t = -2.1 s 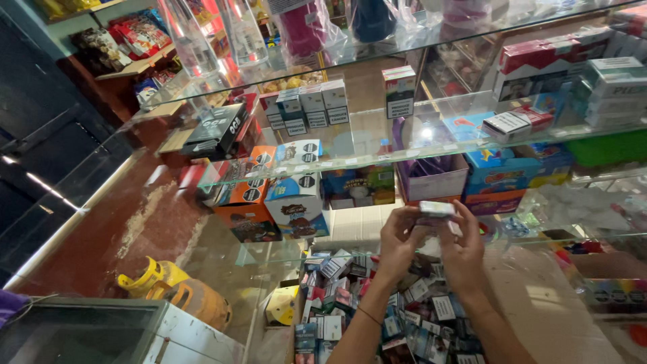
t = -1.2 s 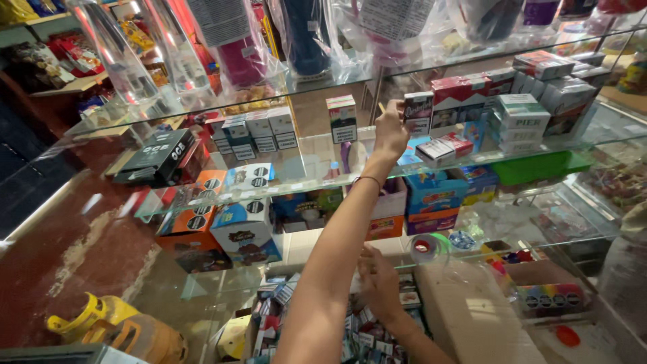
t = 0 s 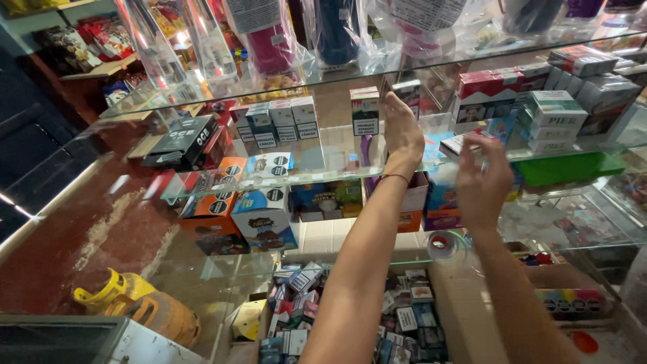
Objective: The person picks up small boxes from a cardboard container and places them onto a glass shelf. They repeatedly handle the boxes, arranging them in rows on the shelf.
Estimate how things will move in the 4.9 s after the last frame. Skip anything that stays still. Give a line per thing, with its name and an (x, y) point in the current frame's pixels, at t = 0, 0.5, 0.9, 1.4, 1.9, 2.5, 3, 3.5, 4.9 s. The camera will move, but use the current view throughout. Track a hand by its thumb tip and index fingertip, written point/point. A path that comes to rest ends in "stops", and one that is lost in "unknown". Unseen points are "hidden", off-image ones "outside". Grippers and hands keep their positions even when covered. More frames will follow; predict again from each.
dark Chesterfield cigarette pack: hidden hidden hidden hidden hidden hidden hidden (388, 283) (378, 229)
left hand: (409, 127)/(391, 99) (372, 117)/(353, 88) (377, 129)/(348, 106) (377, 141)/(351, 112) (373, 142)/(348, 114) (371, 139)/(348, 113) (381, 143)/(369, 114) (379, 290)/(383, 276) (353, 283)/(363, 240)
right hand: (466, 148)/(465, 137) (414, 120)/(434, 87) (410, 117)/(421, 105) (400, 114)/(428, 99) (402, 110)/(427, 97) (402, 110)/(430, 98) (407, 115)/(427, 113) (444, 275)/(446, 272) (355, 279)/(371, 232)

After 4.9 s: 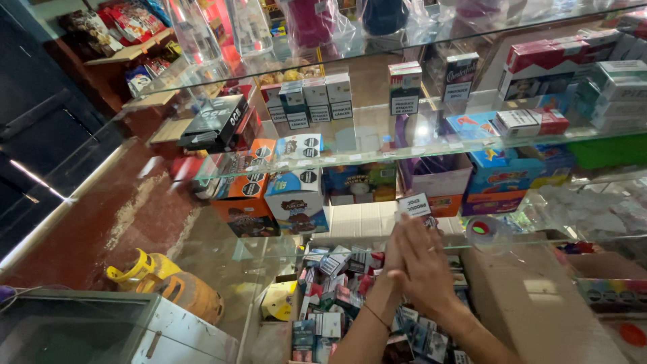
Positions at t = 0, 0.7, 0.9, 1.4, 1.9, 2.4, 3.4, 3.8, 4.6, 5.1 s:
dark Chesterfield cigarette pack: (416, 211) (419, 213) (429, 220) (415, 212) (423, 232) (410, 221) (404, 216) (413, 222) (474, 87) (463, 87)
crumpled white tissue: hidden hidden (426, 206) (402, 227) (428, 210) (421, 215) (412, 226) (444, 214) (502, 74) (482, 74)
left hand: (389, 267)/(398, 224) (400, 211)/(430, 207) (419, 219)/(444, 208) (403, 214)/(408, 193) (431, 223)/(426, 204) (394, 211)/(414, 191) (382, 208)/(414, 205) (385, 210)/(417, 206) (402, 212)/(428, 204) (404, 211)/(429, 205)
right hand: (393, 262)/(409, 214) (394, 269)/(412, 218) (404, 260)/(422, 214) (416, 258)/(402, 239) (449, 248)/(431, 220) (415, 250)/(416, 223) (418, 256)/(401, 238) (463, 237)/(454, 217) (481, 82)/(491, 64) (494, 77)/(473, 55)

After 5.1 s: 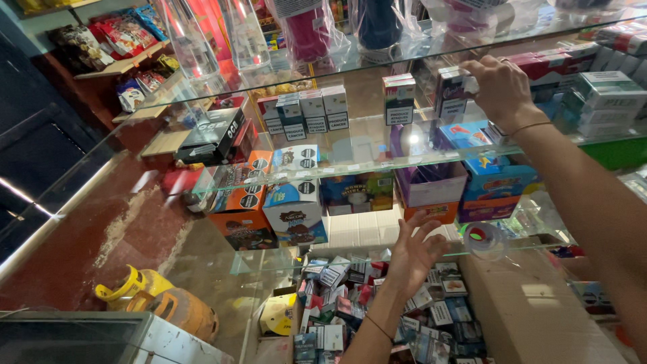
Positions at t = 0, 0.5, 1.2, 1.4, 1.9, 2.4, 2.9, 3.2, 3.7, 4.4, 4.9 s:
blue cigarette pack: hidden hidden hidden hidden (439, 240) (407, 235) (417, 227) (399, 230) (415, 234) (411, 223) (416, 241)
crumpled white tissue: (471, 84) (480, 91) (445, 229) (431, 228) (470, 224) (426, 227) (424, 222) (423, 219) (421, 214) (432, 235) (419, 222)
left hand: (401, 219)/(426, 213) (458, 283)/(466, 285) (477, 354)/(475, 337) (478, 336)/(478, 333) (438, 230)/(410, 207) (388, 214)/(397, 206) (376, 217)/(426, 211) (385, 215)/(400, 200) (408, 221)/(418, 211) (392, 217)/(388, 199) (410, 224)/(433, 234)
right hand: (483, 87)/(461, 66) (462, 95)/(478, 69) (426, 225)/(424, 216) (419, 227)/(421, 213) (479, 224)/(480, 213) (441, 239)/(434, 220) (382, 269)/(395, 222) (385, 268)/(404, 216) (396, 260)/(423, 210) (418, 243)/(429, 222) (410, 271)/(425, 217)

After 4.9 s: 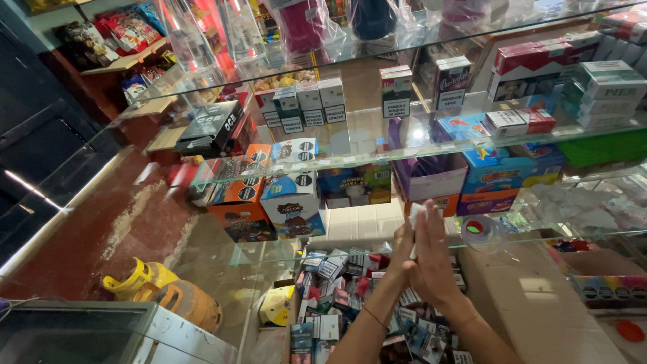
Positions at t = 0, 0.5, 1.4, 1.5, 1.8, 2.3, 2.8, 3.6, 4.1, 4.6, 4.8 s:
blue cigarette pack: (414, 235) (432, 228) (433, 228) (435, 231) (436, 224) (437, 96) (424, 91) (423, 86) stops
crumpled white tissue: (416, 215) (433, 218) (465, 217) (467, 217) (477, 217) hidden hidden hidden hidden hidden hidden
left hand: (409, 218)/(432, 228) (428, 222)/(443, 222) (456, 244)/(422, 210) (457, 244)/(424, 215) (446, 244)/(408, 228) (435, 235)/(404, 212) (436, 232)/(411, 210) (436, 234)/(412, 211) stops
right hand: (406, 265)/(422, 211) (439, 227)/(436, 209) (447, 208)/(438, 215) (447, 208)/(438, 214) (458, 227)/(455, 207) (448, 98)/(435, 80) (453, 81)/(424, 69) (451, 73)/(425, 55) (444, 66)/(421, 58) (380, 95)/(389, 62) (391, 90)/(395, 73)

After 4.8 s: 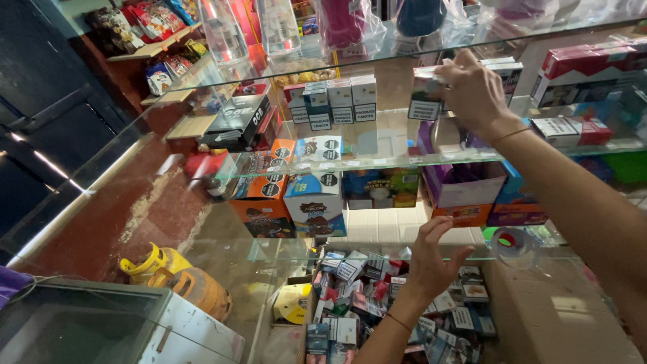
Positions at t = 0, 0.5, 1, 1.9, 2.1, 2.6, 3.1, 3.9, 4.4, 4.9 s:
red and white cigarette pack: hidden hidden hidden (464, 276) (464, 271) (463, 253) (449, 242) (449, 251) (448, 247) (431, 235)
crumpled white tissue: hidden hidden (468, 91) (498, 262) (495, 264) (523, 245) hidden hidden (452, 231) (438, 255)
left hand: (470, 249)/(450, 224) (472, 249)/(452, 222) (475, 253)/(471, 255) (472, 291)/(469, 288) (476, 283)/(471, 283) (462, 241)/(432, 230) (426, 229)/(454, 254) (444, 229)/(465, 236) (446, 229)/(454, 225) (417, 220)/(427, 217)
right hand: (430, 91)/(435, 74) (436, 89)/(442, 72) (479, 104)/(463, 80) (485, 255)/(492, 247) (483, 260)/(485, 251) (521, 253)/(529, 236) (428, 295)/(449, 243) (432, 282)/(459, 232) (449, 265)/(447, 237) (457, 278)/(437, 253)

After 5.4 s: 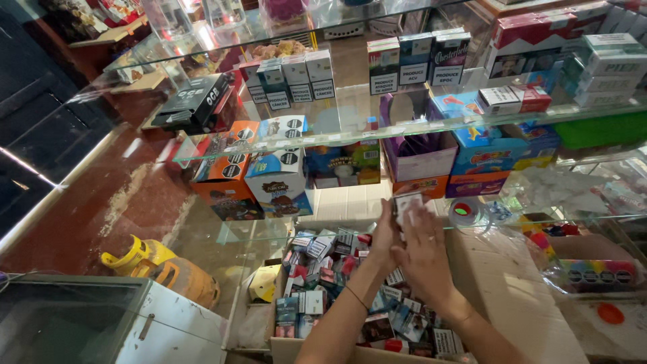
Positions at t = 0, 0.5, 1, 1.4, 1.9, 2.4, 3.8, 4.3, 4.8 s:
red and white cigarette pack: (408, 210) (412, 207) (401, 208) (402, 206) (421, 162) (631, 41) (529, 40) (619, 9) (590, 17)
crumpled white tissue: (394, 219) (399, 215) (401, 212) (430, 208) (469, 177) outside (556, 34) (646, 1) hidden
left hand: (384, 198)/(412, 189) (405, 204)/(409, 185) (388, 198)/(407, 197) (384, 196)/(405, 189) (385, 198)/(402, 179) (406, 210)/(420, 199) (332, 96)/(329, 110) stops
right hand: (391, 245)/(403, 212) (381, 264)/(394, 219) (388, 251)/(396, 216) (444, 233)/(438, 196) (448, 162)/(456, 152) outside (551, 41)/(540, 10) outside (623, 16)/(600, 1)

